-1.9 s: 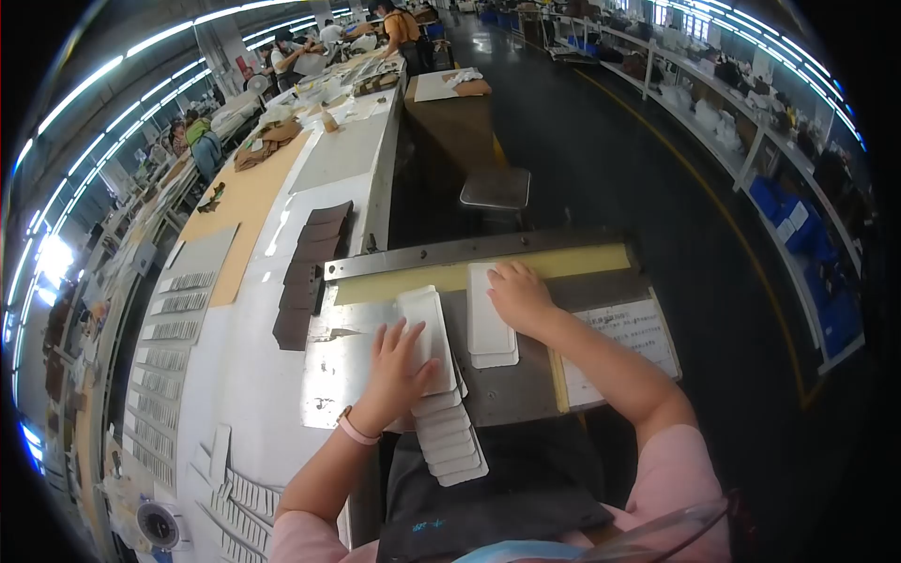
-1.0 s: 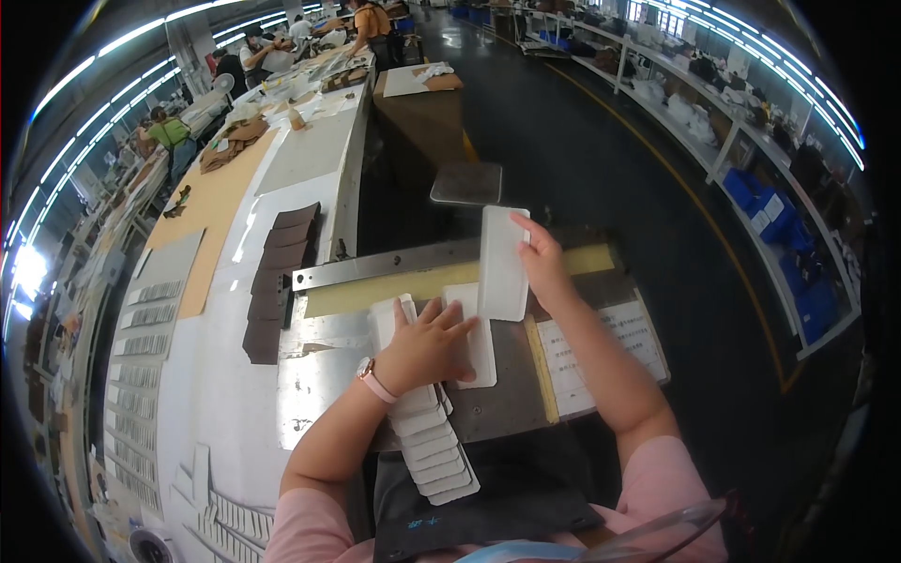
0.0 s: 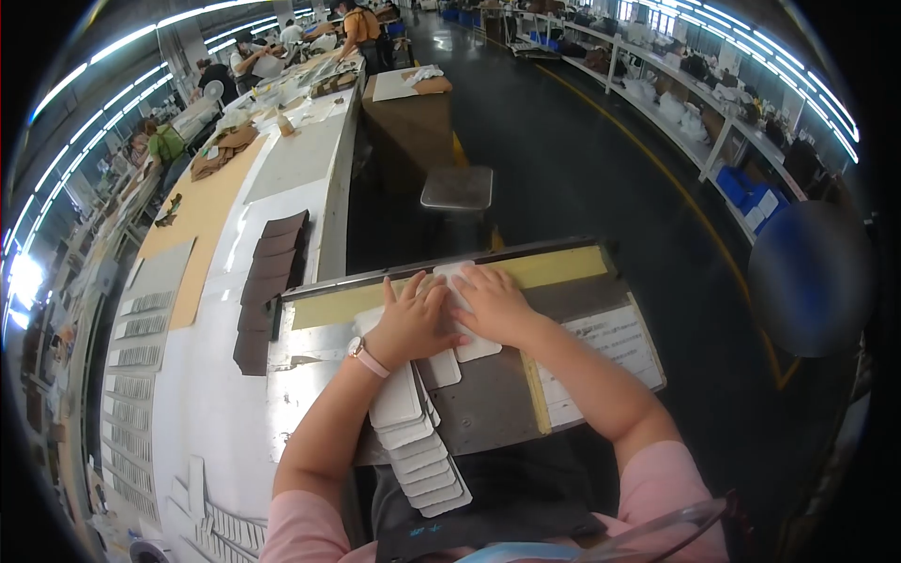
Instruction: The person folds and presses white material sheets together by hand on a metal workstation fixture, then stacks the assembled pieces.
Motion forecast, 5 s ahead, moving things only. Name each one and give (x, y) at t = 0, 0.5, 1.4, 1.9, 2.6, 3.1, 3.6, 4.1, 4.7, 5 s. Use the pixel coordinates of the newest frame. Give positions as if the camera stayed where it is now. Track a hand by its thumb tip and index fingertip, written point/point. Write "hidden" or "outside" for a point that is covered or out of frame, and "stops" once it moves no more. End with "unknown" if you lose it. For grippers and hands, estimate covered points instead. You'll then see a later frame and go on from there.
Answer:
white rounded rectangular sheet: (466, 311) (468, 311) (470, 325) (480, 327) (526, 297) stops
white rounded rectangular sheet: (439, 363) (439, 363) (439, 363) (439, 363) (450, 319) (459, 316) (456, 314) (455, 315) (468, 325) (515, 306)
left hand: (463, 345)/(444, 287) (460, 345)/(445, 287) (465, 345)/(450, 301) (413, 317)/(412, 290) (458, 346)/(442, 294) (456, 343)/(437, 285) (453, 340)/(436, 282) (449, 336)/(442, 298) (446, 334)/(443, 305) (373, 307)/(370, 291)
right hand: (456, 314)/(456, 279) (456, 316)/(456, 281) (457, 308)/(459, 280) (456, 337)/(459, 308) (454, 324)/(448, 289) (452, 323)/(450, 288) (451, 322)/(452, 286) (452, 320)/(457, 293) (457, 323)/(462, 288) (509, 290)/(505, 261)

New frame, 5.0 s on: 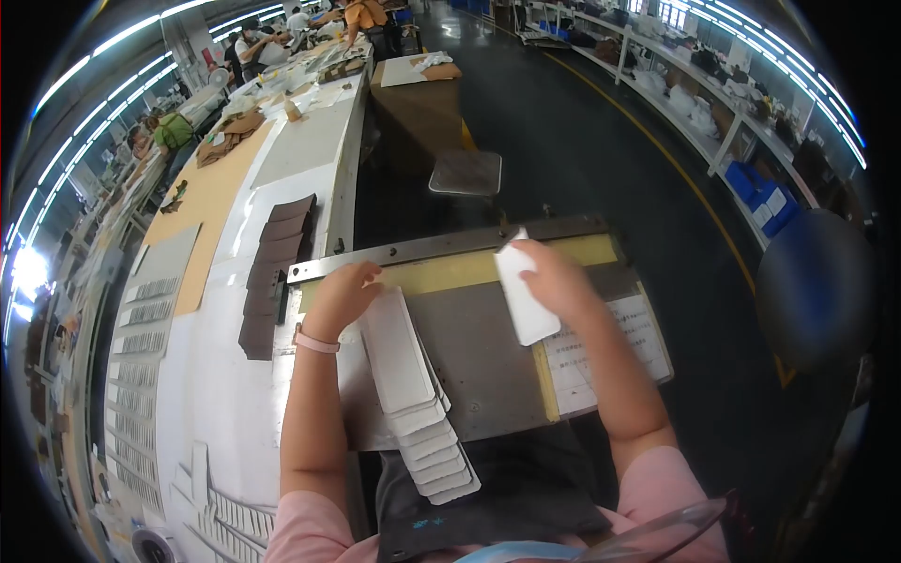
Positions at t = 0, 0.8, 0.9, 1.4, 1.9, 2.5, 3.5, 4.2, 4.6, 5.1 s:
white rounded rectangular sheet: (527, 291) (567, 290) stops
white rounded rectangular sheet: (397, 349) (427, 342) (431, 338) (499, 295) (479, 297) (476, 296) (478, 308) (589, 285) stops
white rounded rectangular sheet: hidden hidden (418, 406) (423, 342) (423, 361) (423, 361) (423, 361) (421, 342) (479, 289) (471, 299)
left hand: (383, 290)/(380, 274) (427, 273)/(419, 276) (425, 271)/(414, 276) (435, 291)/(429, 263) (472, 334)/(455, 271) (467, 329)/(451, 272) (464, 329)/(451, 290) (412, 288)/(409, 285) (458, 289)/(450, 250) (467, 332)/(454, 280)
right hand: (520, 274)/(517, 245) (444, 306)/(460, 311) (450, 303)/(466, 307) (488, 293)/(489, 268) (464, 302)/(459, 274) (464, 294)/(466, 262) (477, 285)/(490, 258) (497, 276)/(509, 275) (474, 273)/(486, 250) (469, 294)/(466, 266)

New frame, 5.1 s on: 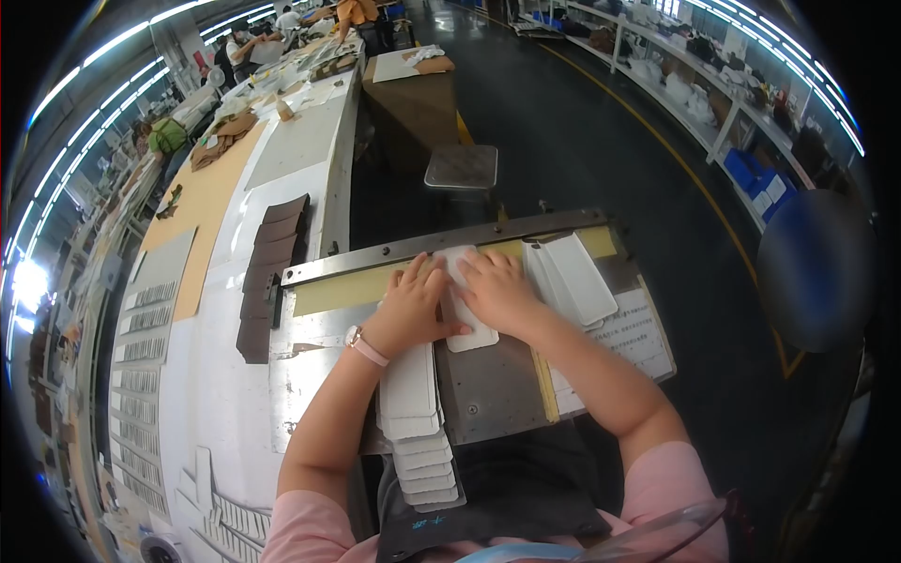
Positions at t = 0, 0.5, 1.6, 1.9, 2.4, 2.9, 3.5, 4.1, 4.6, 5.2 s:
white rounded rectangular sheet: (466, 298) (465, 297) (477, 309) (490, 304) (562, 280) stops
white rounded rectangular sheet: (408, 373) (408, 373) (408, 373) (407, 351) (416, 340) (441, 332) (479, 288) (467, 295) stops
white rounded rectangular sheet: hidden hidden hidden hidden (417, 421) (417, 421) (419, 368) (422, 380) stops
left hand: (463, 332)/(448, 278) (463, 328)/(446, 271) (450, 315)/(450, 288) (398, 292)/(403, 286) (418, 287)/(410, 283) (431, 283)/(427, 293) (450, 308)/(442, 300) (465, 327)/(462, 281) (463, 326)/(454, 272) (463, 325)/(449, 268)
right hand: (464, 293)/(461, 264) (461, 291)/(463, 266) (476, 285)/(489, 257) (494, 289)/(487, 258) (442, 325)/(437, 286) (450, 314)/(446, 257) (485, 260)/(485, 231) (473, 295)/(476, 267) (464, 291)/(464, 259) (463, 292)/(467, 266)

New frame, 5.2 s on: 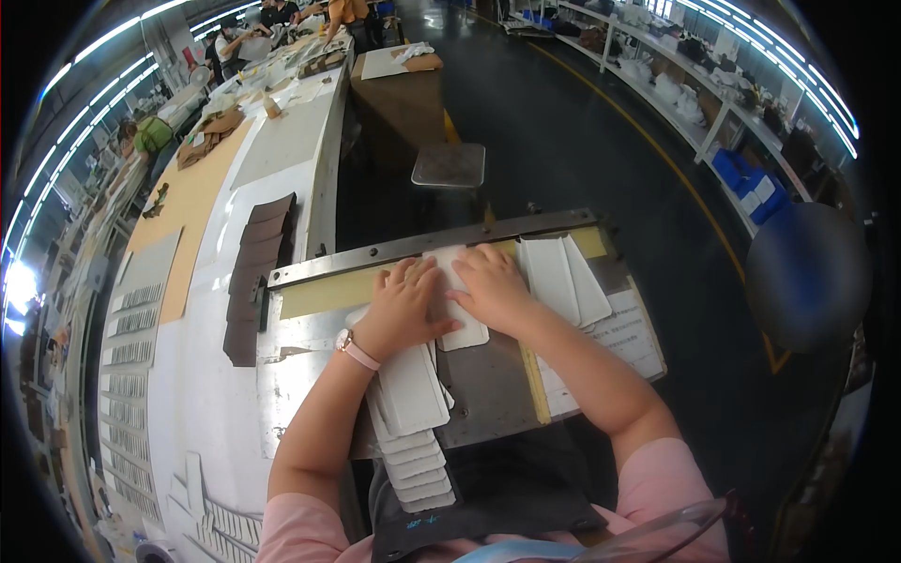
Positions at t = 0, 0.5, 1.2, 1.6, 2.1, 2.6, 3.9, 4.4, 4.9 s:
white rounded rectangular sheet: (455, 298) (457, 305) (525, 283) (553, 283) (553, 283) (553, 283) (553, 283) (553, 283) hidden
white rounded rectangular sheet: (412, 383) (412, 383) (407, 368) (409, 367) (444, 309) (456, 296) (460, 309) (477, 299) (548, 280)
white rounded rectangular sheet: hidden hidden (418, 293) (418, 293) (404, 349) (410, 361) (410, 361) (408, 338) (408, 336)
left hand: (452, 327)/(437, 269) (454, 323)/(439, 277) (400, 304)/(397, 294) (403, 304)/(395, 300) (422, 283)/(410, 255) (456, 327)/(441, 278) (454, 323)/(442, 284) (403, 297)/(402, 276) (407, 287)/(399, 281)
right hand: (452, 294)/(456, 267) (453, 294)/(455, 267) (519, 273)/(512, 241) (426, 341)/(430, 324) (447, 291)/(456, 289) (461, 288)/(457, 266) (454, 287)/(458, 257) (472, 295)/(467, 255) (429, 321)/(426, 267)

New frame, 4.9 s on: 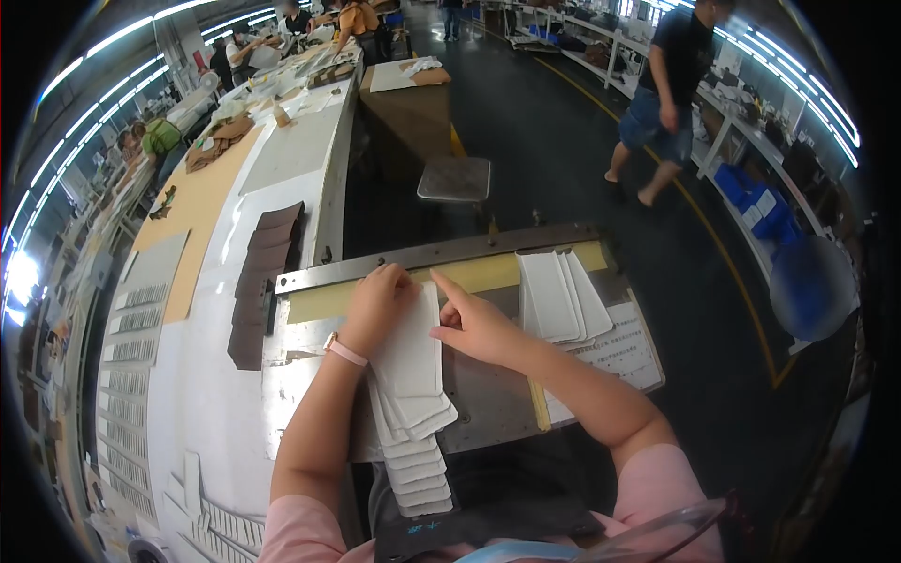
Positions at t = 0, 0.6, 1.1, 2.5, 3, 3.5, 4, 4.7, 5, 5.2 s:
white rounded rectangular sheet: (414, 342) (477, 274) (462, 301) (468, 318) (550, 298) (557, 295) stops
white rounded rectangular sheet: (422, 407) (444, 366) (440, 371) (440, 371) (432, 366) (428, 363) (435, 357) (440, 344) (452, 318) (454, 311)
white rounded rectangular sheet: hidden (489, 381) (478, 389) (478, 389) (478, 389) (478, 389) (472, 411) (477, 399) (494, 369) (468, 361)
left hand: (413, 296)/(406, 290) (461, 349)/(456, 283) (467, 338)/(454, 280) (460, 334)/(450, 293) (407, 326)/(402, 314) (405, 317)/(394, 307) (411, 299)/(401, 301) (412, 295)/(412, 284) (419, 326)/(429, 295) (424, 331)/(423, 324)
right hand: (434, 328)/(433, 276) (501, 266)/(490, 232) (470, 293)/(467, 274) (465, 296)/(478, 265) (541, 273)/(538, 246) (441, 353)/(451, 344) (436, 335)/(453, 333) (444, 318)/(451, 323) (457, 290)/(456, 296) (466, 278)/(460, 285)

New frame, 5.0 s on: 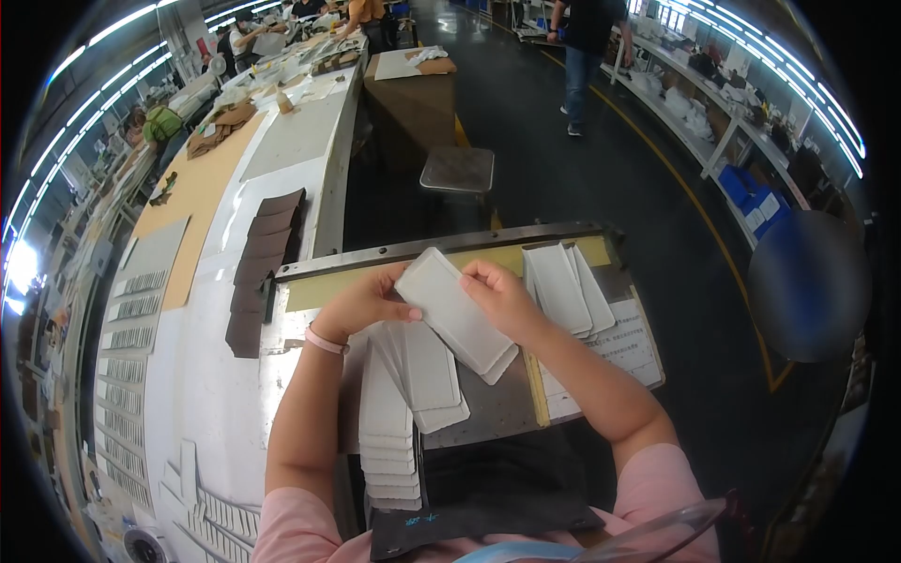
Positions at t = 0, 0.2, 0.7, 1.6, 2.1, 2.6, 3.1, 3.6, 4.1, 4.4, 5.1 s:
white rounded rectangular sheet: (453, 310) (456, 302) (476, 304) (469, 297) (469, 303) (475, 307) (567, 289) stops
white rounded rectangular sheet: (496, 363) (469, 354) (451, 363) (451, 365) (451, 365) (451, 365) (448, 356) (471, 287) (467, 299) (466, 297) (472, 309)
left hand: (420, 317)/(430, 285) (424, 322)/(424, 315) (452, 324)/(451, 282) (463, 323)/(453, 274) (463, 320)/(455, 278) (443, 303)/(437, 272) (428, 306)/(425, 291) (463, 326)/(457, 277) (453, 319)/(449, 273) (454, 319)/(446, 273) (453, 318)/(448, 288)
right hand: (460, 281)/(458, 287) (469, 269)/(463, 276) (467, 293)/(458, 265) (462, 295)/(465, 265) (461, 293)/(469, 271) (464, 304)/(466, 264) (458, 323)/(458, 295) (477, 278)/(472, 257) (461, 293)/(464, 263) (459, 293)/(463, 262) (463, 289)/(473, 257)

